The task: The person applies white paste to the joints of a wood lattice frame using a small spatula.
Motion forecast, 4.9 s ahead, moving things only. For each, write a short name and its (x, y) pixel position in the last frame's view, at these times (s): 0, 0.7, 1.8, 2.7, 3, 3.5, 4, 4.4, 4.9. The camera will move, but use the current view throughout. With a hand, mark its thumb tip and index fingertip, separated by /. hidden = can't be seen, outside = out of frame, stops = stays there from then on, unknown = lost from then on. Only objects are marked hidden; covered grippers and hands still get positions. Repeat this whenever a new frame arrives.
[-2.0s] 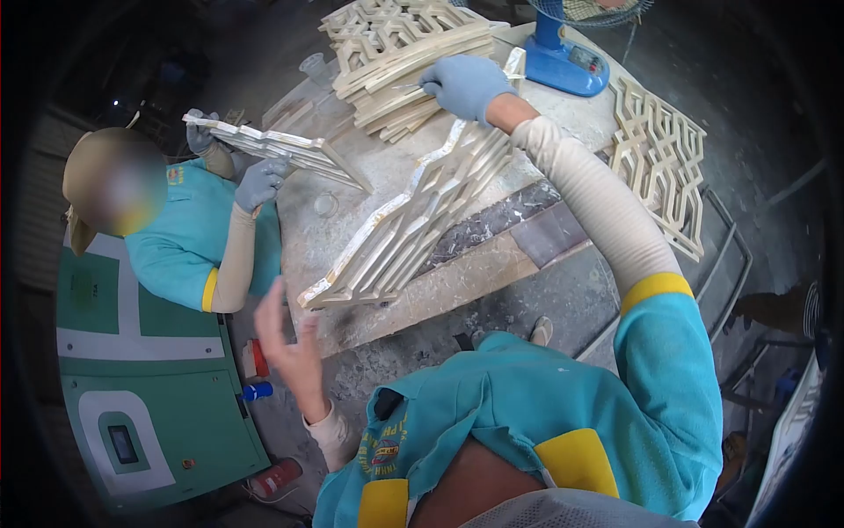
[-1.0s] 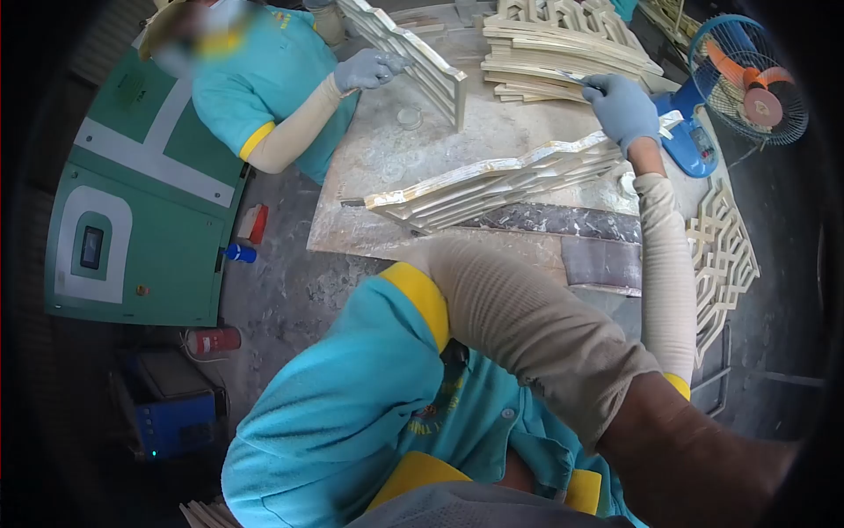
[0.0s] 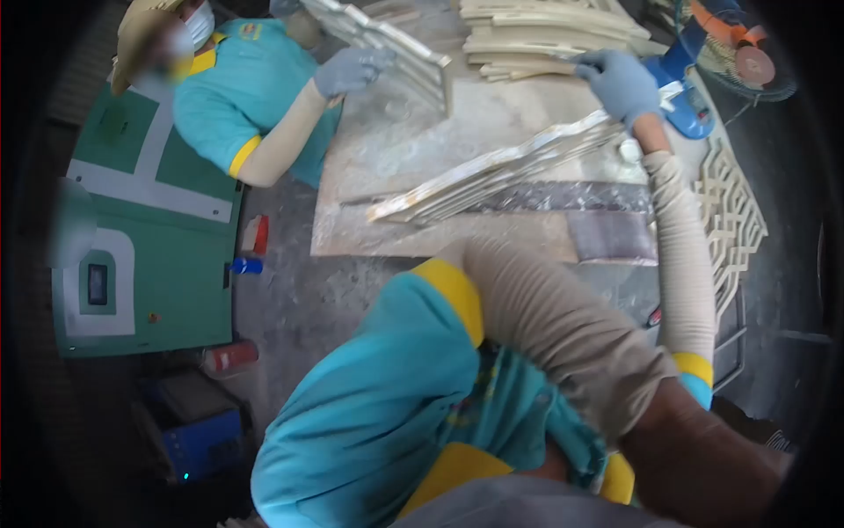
wood lattice frame: (501, 176) (528, 187) (533, 147) (543, 137) (542, 139) (550, 137) (551, 137) (544, 168) (533, 158)
small spatula: (570, 59) (588, 87) hidden (629, 255) (631, 276) (638, 267) (634, 298) (678, 198) (639, 151)
left hand: (696, 509)/(734, 484) (513, 89)/(484, 36) (376, 159)/(392, 173) (378, 145)/(387, 149) (377, 150)/(386, 157) (388, 147)/(400, 163) (388, 148)/(400, 162) (336, 155)/(349, 176) (331, 155)/(338, 169)
right hand: (581, 64)/(581, 59) (612, 99)/(610, 97) (683, 175)/(678, 146) (632, 262)/(629, 270) (635, 286)/(630, 295) (635, 303)/(642, 268) (636, 306)/(630, 310) (682, 204)/(683, 209) (648, 157)/(648, 157)

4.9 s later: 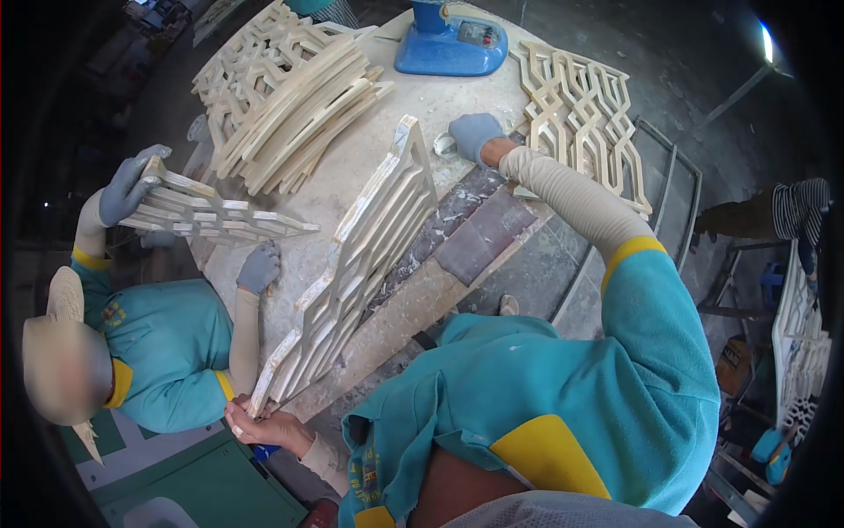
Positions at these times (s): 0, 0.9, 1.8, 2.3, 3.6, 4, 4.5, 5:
wood lattice frame: (359, 257) (359, 251) (376, 257) (379, 262) (388, 268) (385, 264) (384, 261) (355, 245)
small spatula: (448, 141) (435, 179) (444, 173) (428, 216) (444, 207) (461, 191) (459, 174) (479, 149)
left hand: (228, 403)/(241, 406) (236, 390)/(253, 392) (272, 402)/(267, 400) (265, 408)/(275, 403) (270, 415)/(295, 420) (279, 410)/(288, 406) (280, 401)/(268, 400) (243, 402)/(266, 401)
right hand: (460, 139)/(461, 137) (509, 182)/(450, 174) (494, 206)/(448, 177) (480, 238)/(438, 215) (496, 233)/(452, 206) (508, 209)/(477, 183) (502, 213)/(459, 181) (496, 154)/(489, 147)

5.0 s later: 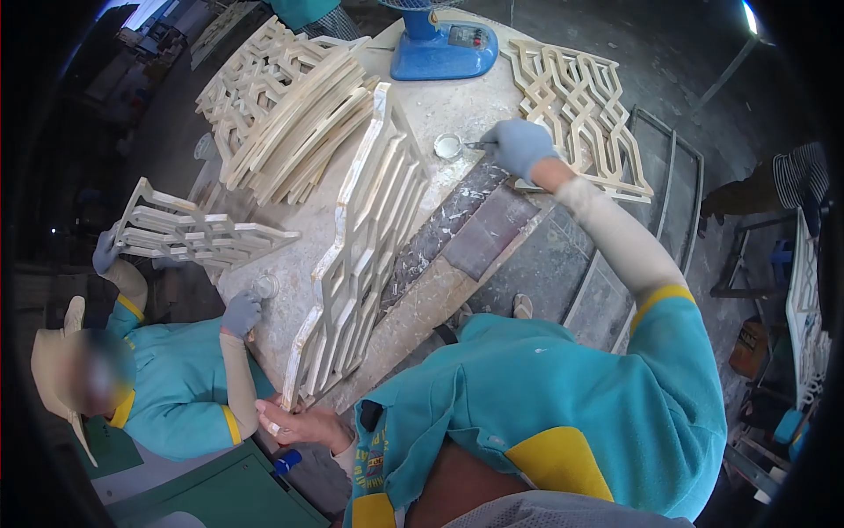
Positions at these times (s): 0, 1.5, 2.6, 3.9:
wood lattice frame: (363, 244) (354, 249) (363, 259) (377, 261)
small spatula: (476, 145) (390, 172) (395, 201) (416, 197)
left hand: (258, 402)/(281, 402) (266, 396)/(285, 403) (276, 404)/(300, 410) (294, 409)/(318, 420)
right hand: (493, 148)/(486, 142) (444, 146)/(400, 166) (448, 210)/(405, 200) (468, 227)/(415, 200)

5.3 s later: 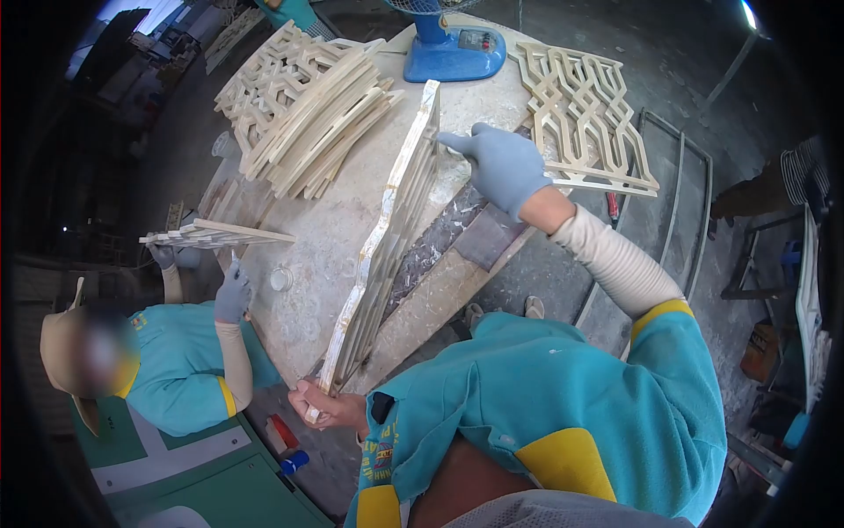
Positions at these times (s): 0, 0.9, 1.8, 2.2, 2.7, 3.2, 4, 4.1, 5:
small spatula: (437, 136) (406, 189) (399, 200) (401, 203) (410, 185) (423, 153) (423, 151) (421, 146) (420, 158)
left hand: (297, 385)/(321, 396) (292, 381)/(316, 392) (290, 383)/(315, 394) (292, 380)/(316, 392) (293, 381)/(316, 394) (290, 379)/(312, 390) (281, 373)/(301, 381) stops
right hand: (476, 158)/(442, 139) (446, 209)/(411, 187) (447, 218)/(407, 205) (446, 220)/(407, 207) (454, 201)/(418, 187) (458, 170)/(430, 155) (465, 176)/(434, 152) (462, 174)/(431, 150) (461, 188)/(427, 159)

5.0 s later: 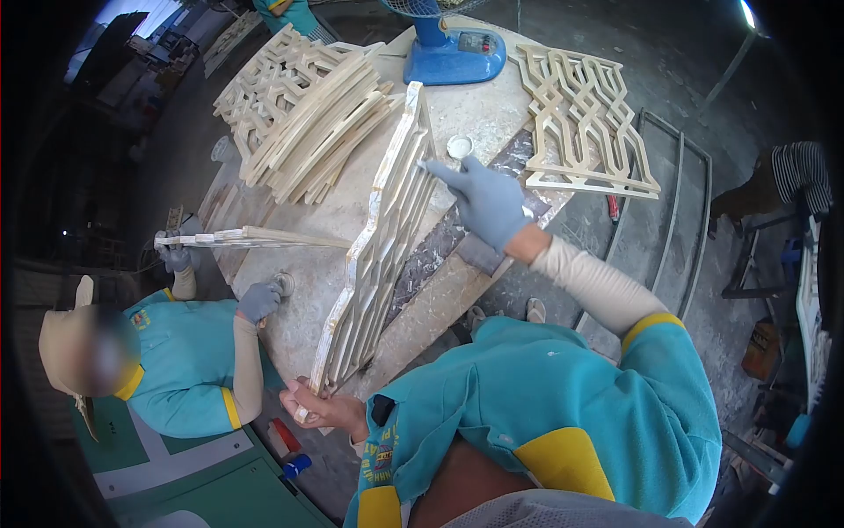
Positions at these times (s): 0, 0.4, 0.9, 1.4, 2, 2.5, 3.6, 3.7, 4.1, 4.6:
small spatula: (423, 165) (419, 164) (420, 178) (478, 141) (466, 150) (404, 191) (403, 200) (410, 169) (414, 161) (416, 169)
right hand: (465, 195)/(431, 166) (453, 193)/(422, 175) (454, 194)/(427, 172) (487, 140)/(485, 136) (474, 146)/(478, 140) (448, 182)/(407, 185) (448, 205)/(407, 199) (453, 185)/(413, 174) (451, 181)/(415, 166) (454, 184)/(418, 169)

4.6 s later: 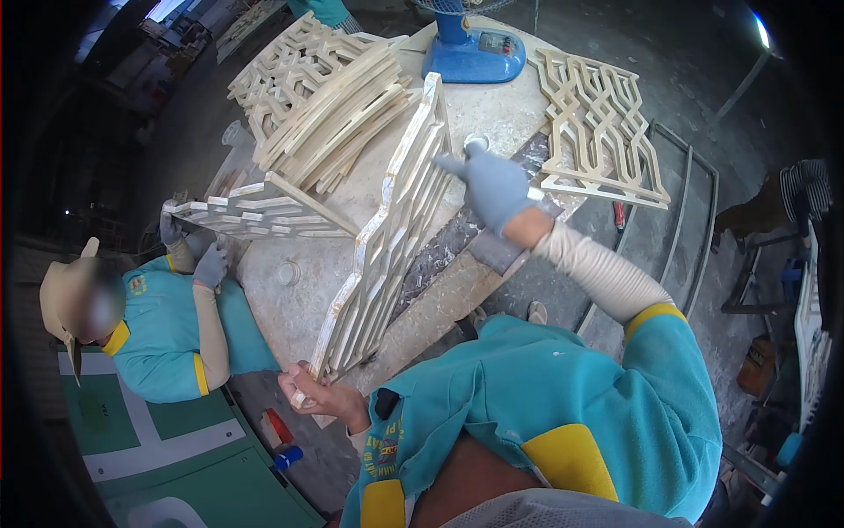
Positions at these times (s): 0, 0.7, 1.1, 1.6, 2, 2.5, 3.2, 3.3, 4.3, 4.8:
small spatula: (437, 161) (425, 202) (422, 199) (421, 189) (421, 196) (421, 212) (415, 216) (419, 211) (446, 147) (442, 137)
left hand: (288, 368)/(310, 374) (295, 348)/(317, 365) (300, 349)/(319, 367) (301, 350)/(322, 366) (307, 351)/(322, 365) (303, 351)/(323, 367) (302, 352)/(323, 366) stops
right hand: (474, 179)/(439, 162) (470, 223)/(438, 201) (460, 220)/(433, 199) (455, 212)/(433, 191) (456, 218)/(433, 198) (459, 231)/(428, 210) (452, 232)/(425, 213) (456, 228)/(425, 209) (476, 173)/(444, 158) (471, 162)/(443, 149)

